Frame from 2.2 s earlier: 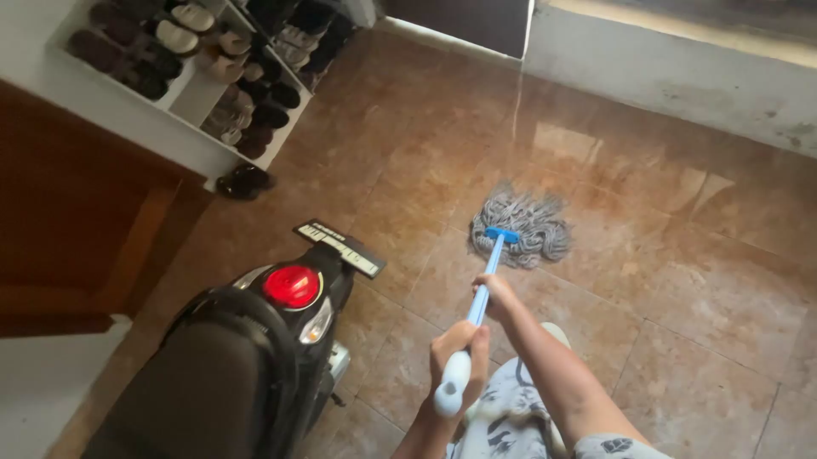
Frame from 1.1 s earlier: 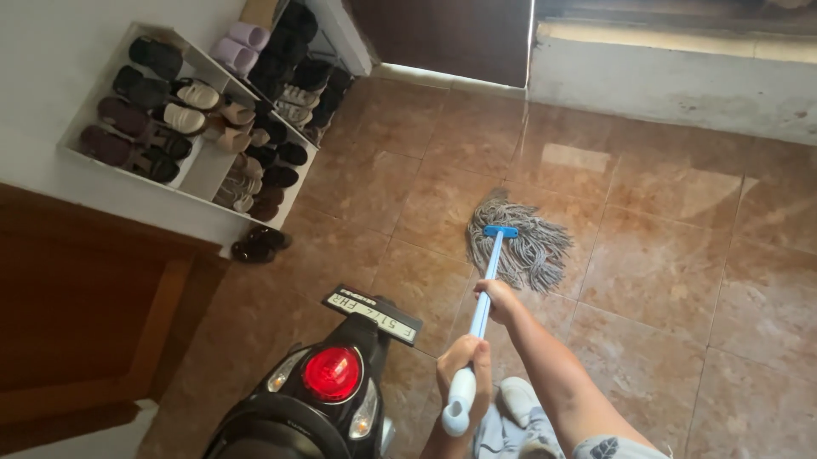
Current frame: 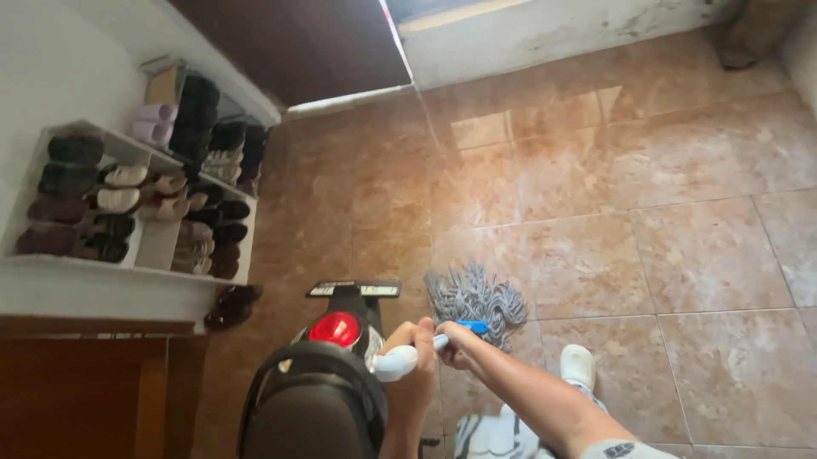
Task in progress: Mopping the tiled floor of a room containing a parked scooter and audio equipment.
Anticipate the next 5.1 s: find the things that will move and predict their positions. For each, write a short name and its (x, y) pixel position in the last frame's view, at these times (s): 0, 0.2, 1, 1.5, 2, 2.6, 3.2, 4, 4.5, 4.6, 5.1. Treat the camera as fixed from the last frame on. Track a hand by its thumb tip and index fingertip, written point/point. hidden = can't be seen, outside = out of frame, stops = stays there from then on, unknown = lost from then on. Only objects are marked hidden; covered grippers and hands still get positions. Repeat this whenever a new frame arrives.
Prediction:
string mop with light blue handle: (467, 326) (475, 304) (548, 279) (585, 260) (619, 197) (745, 261) (760, 174) outside outside outside outside
left hand: (427, 322)/(426, 350) (455, 319)/(449, 342) (531, 311)/(523, 327) (570, 300)/(563, 316) (639, 217)/(627, 236) (751, 209)/(720, 230) (802, 208)/(784, 226) outside outside outside outside
right hand: (435, 332)/(437, 335) (446, 317)/(448, 319) (506, 287)/(508, 290) (535, 277)/(538, 280) (562, 226)/(566, 228) (648, 254)/(649, 259) (669, 215)/(672, 220) (739, 307)/(744, 316) (765, 289)/(771, 298) (780, 268)/(786, 274) outside

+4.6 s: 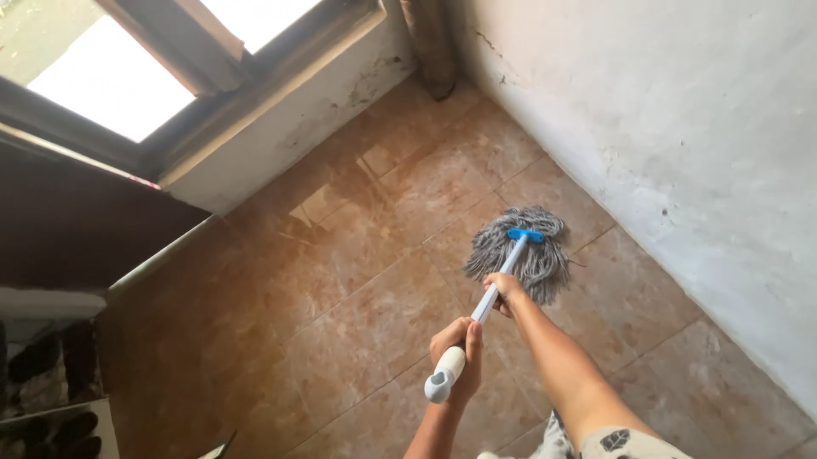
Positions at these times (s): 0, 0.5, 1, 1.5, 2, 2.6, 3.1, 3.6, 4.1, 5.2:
string mop with light blue handle: (517, 249) (531, 164) (589, 198) (667, 294) (688, 300) (712, 278) (710, 282) (702, 279) (703, 271) (697, 323)
left hand: (477, 321)/(476, 339) (529, 199)/(526, 218) (601, 242)/(593, 259) (743, 393)/(713, 408) (778, 387)/(753, 408) outside outside outside/(811, 324) outside/(806, 320) outside
right hand: (485, 277)/(490, 281) (503, 208)/(505, 209) (549, 230)/(552, 235) (611, 299)/(615, 304) (622, 298)/(626, 305) (674, 290)/(675, 301) (694, 303)/(691, 314) (659, 279)/(652, 290) (648, 279)/(638, 289) (634, 328)/(640, 330)

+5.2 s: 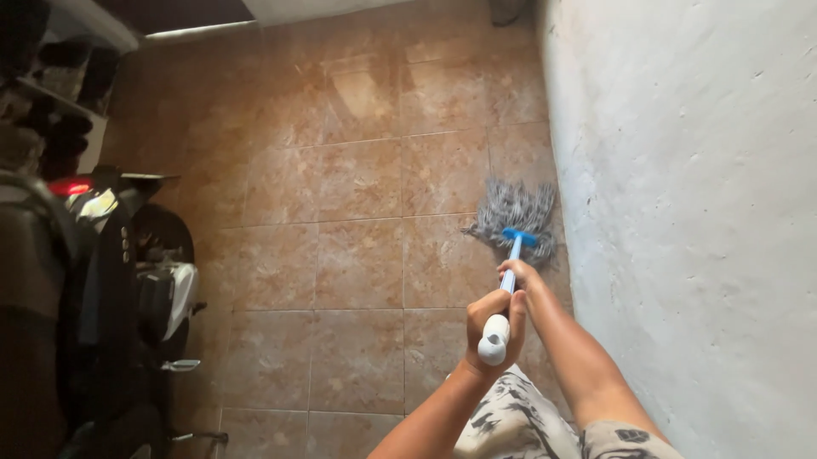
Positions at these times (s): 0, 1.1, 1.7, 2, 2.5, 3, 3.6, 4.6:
string mop with light blue handle: (516, 247) (449, 178) (402, 193) (380, 178) (319, 269) (286, 241) (259, 196) (185, 223)
left hand: (521, 293)/(511, 318) (416, 194)/(419, 215) (389, 179)/(380, 201) (357, 198)/(352, 213) (248, 287)/(253, 306) (215, 241)/(215, 267) (181, 221)/(181, 238) (86, 273)/(90, 287)
right hand: (498, 266)/(501, 270) (434, 216)/(435, 221) (400, 222)/(402, 228) (386, 206)/(389, 208) (343, 267)/(346, 271) (315, 251)/(321, 253) (296, 228)/(298, 229) (236, 249)/(236, 251)

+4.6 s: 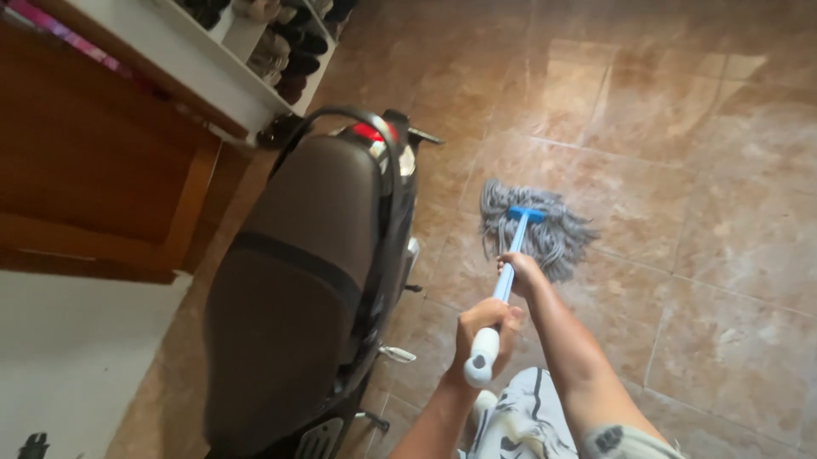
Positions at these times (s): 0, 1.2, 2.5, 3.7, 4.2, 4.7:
string mop with light blue handle: (521, 231) (473, 330) (555, 397) outside outside outside
left hand: (515, 310)/(508, 327) (498, 423)/(477, 434) outside outside outside outside
right hand: (500, 256)/(498, 258) (464, 326)/(465, 329) (529, 358)/(529, 369) outside outside outside

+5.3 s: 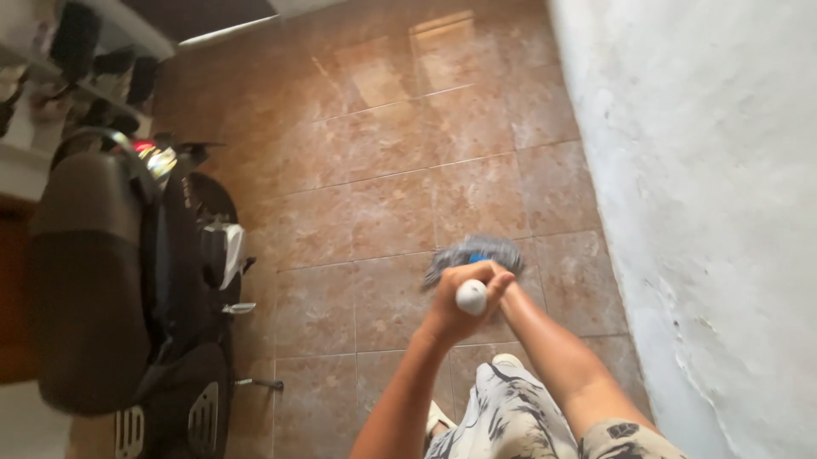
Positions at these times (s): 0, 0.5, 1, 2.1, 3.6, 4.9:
string mop with light blue handle: (479, 259) (536, 268) (567, 370) (670, 311) outside (616, 452)
left hand: (510, 277)/(498, 285) (557, 316)/(531, 323) (560, 398)/(540, 404) (695, 345)/(674, 335) outside outside
right hand: (470, 267)/(466, 274) (516, 266)/(517, 271) (532, 335)/(527, 332) (601, 281)/(598, 288) outside (613, 396)/(611, 388)

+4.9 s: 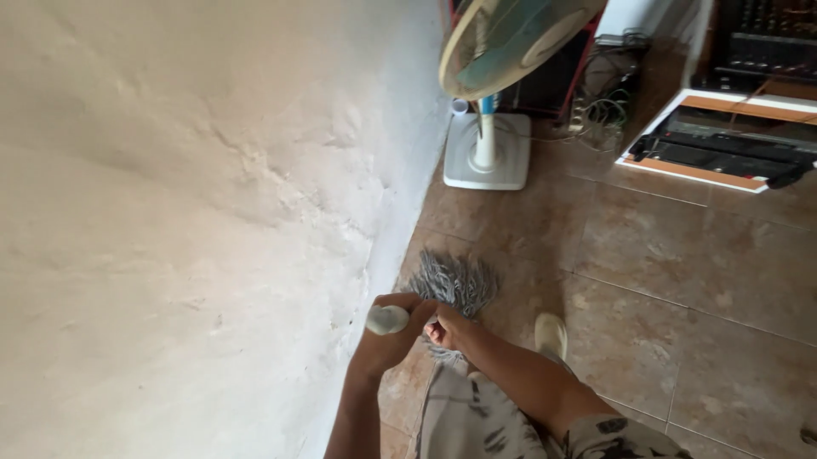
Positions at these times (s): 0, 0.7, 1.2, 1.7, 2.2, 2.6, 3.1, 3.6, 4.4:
string mop with light blue handle: (447, 295) (574, 205) (603, 131) (601, 136) (583, 207) (565, 297) (638, 287) (735, 194) (768, 309)
left hand: (433, 304)/(424, 323) (612, 211)/(593, 221) (649, 145)/(637, 151) (610, 170)/(601, 183) (575, 275)/(569, 290) (564, 372)/(540, 390) (655, 350)/(640, 351) outside/(795, 256) outside
right hand: (427, 305)/(425, 313) (531, 225)/(536, 234) (567, 165)/(568, 165) (561, 172)/(565, 177) (531, 242)/(535, 247) (514, 300)/(521, 311) (568, 284)/(574, 293) (664, 217)/(666, 223) (682, 295)/(680, 302)

